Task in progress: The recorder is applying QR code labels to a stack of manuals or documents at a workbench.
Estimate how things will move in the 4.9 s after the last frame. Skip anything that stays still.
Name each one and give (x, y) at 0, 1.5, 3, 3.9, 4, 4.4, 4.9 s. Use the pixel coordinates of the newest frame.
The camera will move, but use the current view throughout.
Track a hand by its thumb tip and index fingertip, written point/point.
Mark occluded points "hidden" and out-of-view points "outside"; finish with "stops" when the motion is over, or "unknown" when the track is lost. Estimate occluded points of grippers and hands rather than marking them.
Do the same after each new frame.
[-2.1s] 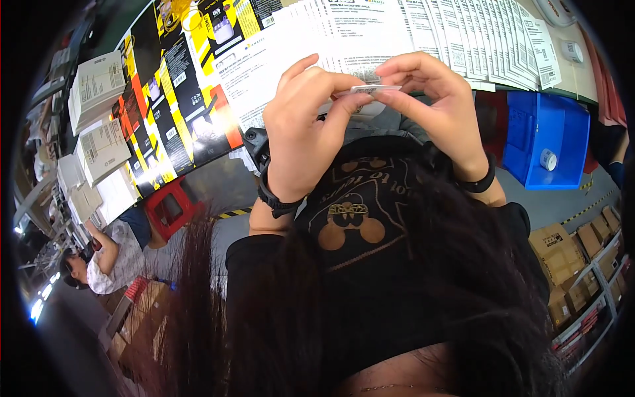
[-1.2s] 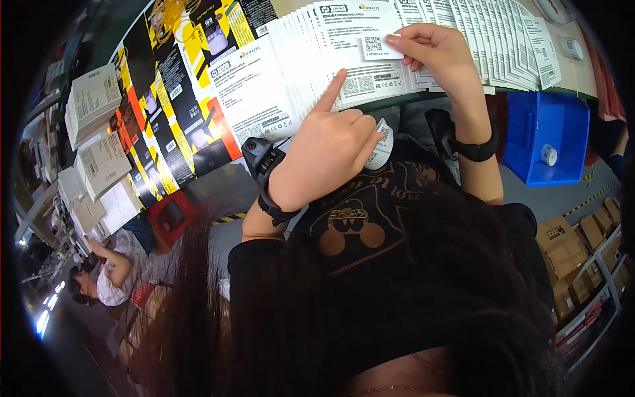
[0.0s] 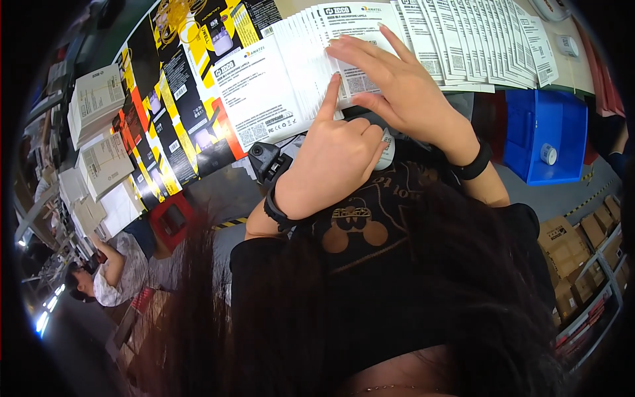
white QR label backing strip: (387, 151) (378, 130) (393, 139) (385, 126) (385, 126) (388, 123) (381, 145)
QR code label: hidden (380, 112) (369, 51) hidden hidden hidden hidden
QR code label: hidden hidden hidden (393, 121) (394, 121) (413, 90) (369, 49)
white printed flat card: (369, 52) (414, 39) hidden hidden hidden hidden hidden
left hand: (381, 143)/(363, 146) (390, 114)/(379, 111) (375, 147)/(363, 150) (384, 136)/(364, 145) (385, 135)/(363, 144) (379, 137)/(363, 144) (377, 138)/(368, 144)
right hand: (351, 101)/(334, 55) (401, 101)/(401, 91) (377, 41)/(398, 38) (415, 103)/(401, 81) (414, 108)/(400, 88) (423, 80)/(417, 72) (386, 42)/(385, 39)

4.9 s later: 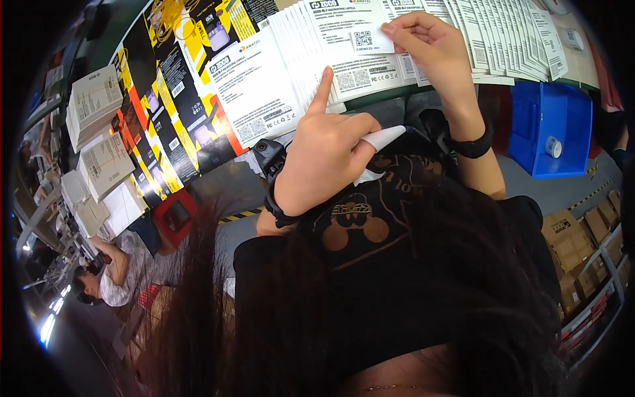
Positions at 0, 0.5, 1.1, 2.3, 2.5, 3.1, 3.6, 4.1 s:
white QR label backing strip: (384, 138) (382, 139) (385, 138) (370, 122) (371, 107) (388, 120) (386, 123) (386, 130)
QR code label: hidden hidden hidden hidden hidden (389, 109) (375, 35) (366, 46)
left hand: (380, 132)/(371, 138) (373, 131)/(369, 137) (375, 131)/(372, 138) (345, 117)/(363, 106) (341, 106)/(360, 75) (389, 114)/(369, 119) (372, 126)/(366, 132) (370, 131)/(365, 138)
right hand: (388, 33)/(387, 29) (385, 35)/(385, 30) (370, 37)/(394, 25) (399, 128)/(390, 111) (399, 114)/(397, 103) (406, 102)/(403, 88) (403, 32)/(398, 31) (386, 44)/(385, 43)

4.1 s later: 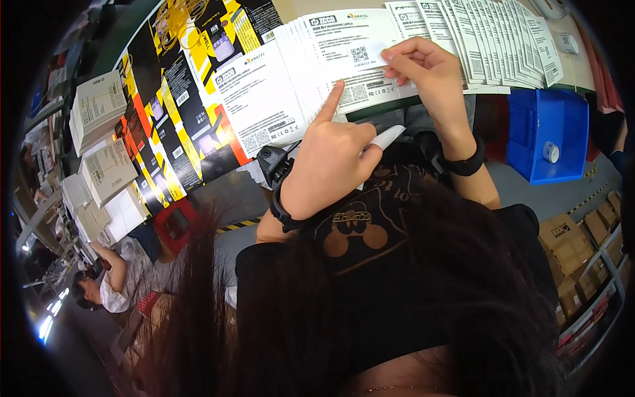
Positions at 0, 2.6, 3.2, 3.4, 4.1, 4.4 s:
white QR label backing strip: (386, 138) (365, 327) (343, 116) (331, 132) (347, 120) (347, 120)
white printed flat card: (357, 60) (357, 60) (357, 60) (357, 60) (386, 27) (409, 17)
left hand: (371, 139)/(366, 146) (343, 302)/(334, 329) (308, 126)/(312, 104) (318, 131)/(319, 110) (336, 135)/(325, 132) (327, 132)/(324, 123)

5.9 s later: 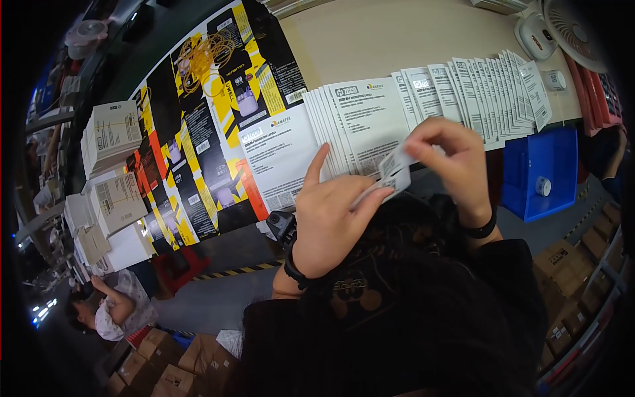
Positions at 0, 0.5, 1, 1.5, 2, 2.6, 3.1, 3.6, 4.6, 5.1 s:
white QR label backing strip: (389, 186) (391, 195) (393, 203) (394, 209) (395, 215) (397, 194) (399, 200) (399, 200) (401, 203) (369, 184)
QR code label: (396, 161) (386, 130) (385, 129) (382, 129) hidden hidden hidden hidden hidden hidden
QR code label: hidden hidden hidden hidden hidden (416, 173) (382, 128) (378, 130) hidden hidden
white printed flat card: (370, 122) (370, 122) (370, 122) (370, 122) (401, 103) (398, 89) (398, 89) (398, 89) hidden hidden
white printed flat card: hidden hidden hidden hidden (365, 130) (365, 130) (365, 130) (365, 130) (408, 132) (400, 122)
left hand: (380, 185)/(369, 190) (385, 204)/(374, 213) (385, 205)/(373, 213) (386, 208)/(373, 216) (387, 215)/(374, 220) (391, 193)/(387, 195) (391, 200)/(377, 207) (385, 203)/(380, 203) (388, 204)/(382, 204) (339, 173)/(339, 162)
right hand: (405, 151)/(406, 145) (397, 119)/(399, 118) (395, 120)/(397, 121) (391, 117)/(403, 106) (408, 148)/(398, 109) (425, 153)/(424, 148) (392, 117)/(392, 115) (382, 124)/(390, 118) (413, 150)/(409, 115) (394, 190)/(395, 180)

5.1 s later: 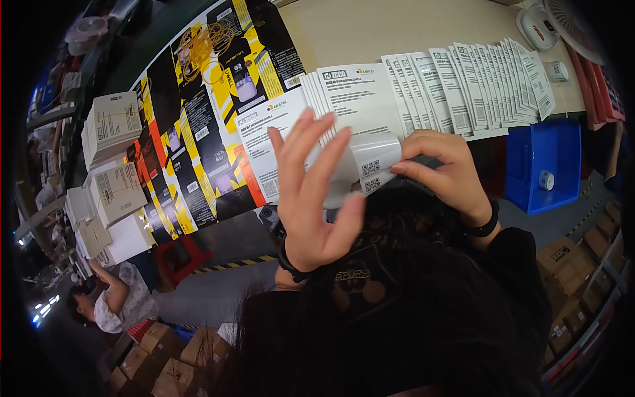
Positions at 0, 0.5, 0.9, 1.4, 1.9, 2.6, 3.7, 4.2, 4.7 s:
white QR label backing strip: (369, 167) (370, 181) (365, 162) (377, 182) (392, 179) stops
QR code label: (377, 165) (386, 156) (383, 91) (389, 88) (385, 62) (384, 64) (414, 54) (412, 57) (391, 80)
QR code label: (377, 184) (379, 167) (381, 152) (384, 159) (375, 114) stops
left hand: (338, 152)/(337, 140) (383, 178)/(367, 175) (367, 146)/(350, 138) (382, 168)/(372, 168) (385, 183)/(370, 193) (383, 184)/(372, 189) (383, 185)/(374, 190) (385, 186)/(370, 196) (385, 185)/(370, 195)
right hand: (395, 173)/(397, 163) (403, 152)/(402, 132) (397, 163)/(393, 105) (400, 149)/(405, 92) (386, 106)/(397, 69) (377, 115)/(399, 73) (428, 85)/(425, 64) (431, 82)/(422, 64) (403, 106)/(402, 81)

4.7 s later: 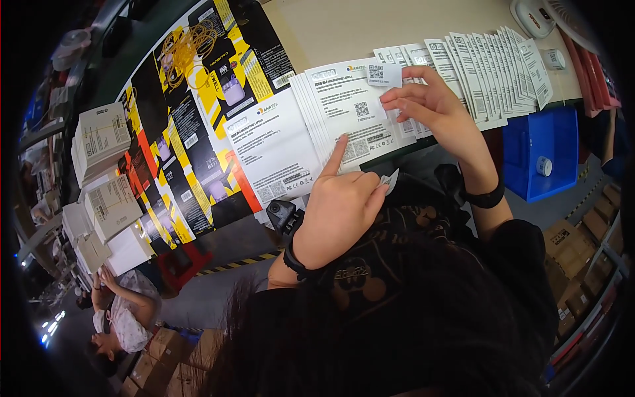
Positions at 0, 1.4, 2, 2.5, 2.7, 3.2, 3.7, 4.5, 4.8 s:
QR code label: (384, 74) (362, 85) (355, 72) (362, 83) (370, 80) (356, 76) (372, 77) (378, 74) (379, 73)
right hand: (398, 102)/(395, 76) (375, 101)/(373, 76) (375, 98)/(375, 76) (374, 101)/(375, 78) (375, 100)/(377, 82) (374, 104)/(376, 85) (377, 102)/(378, 72) (379, 98)/(380, 67) (380, 98)/(379, 65)

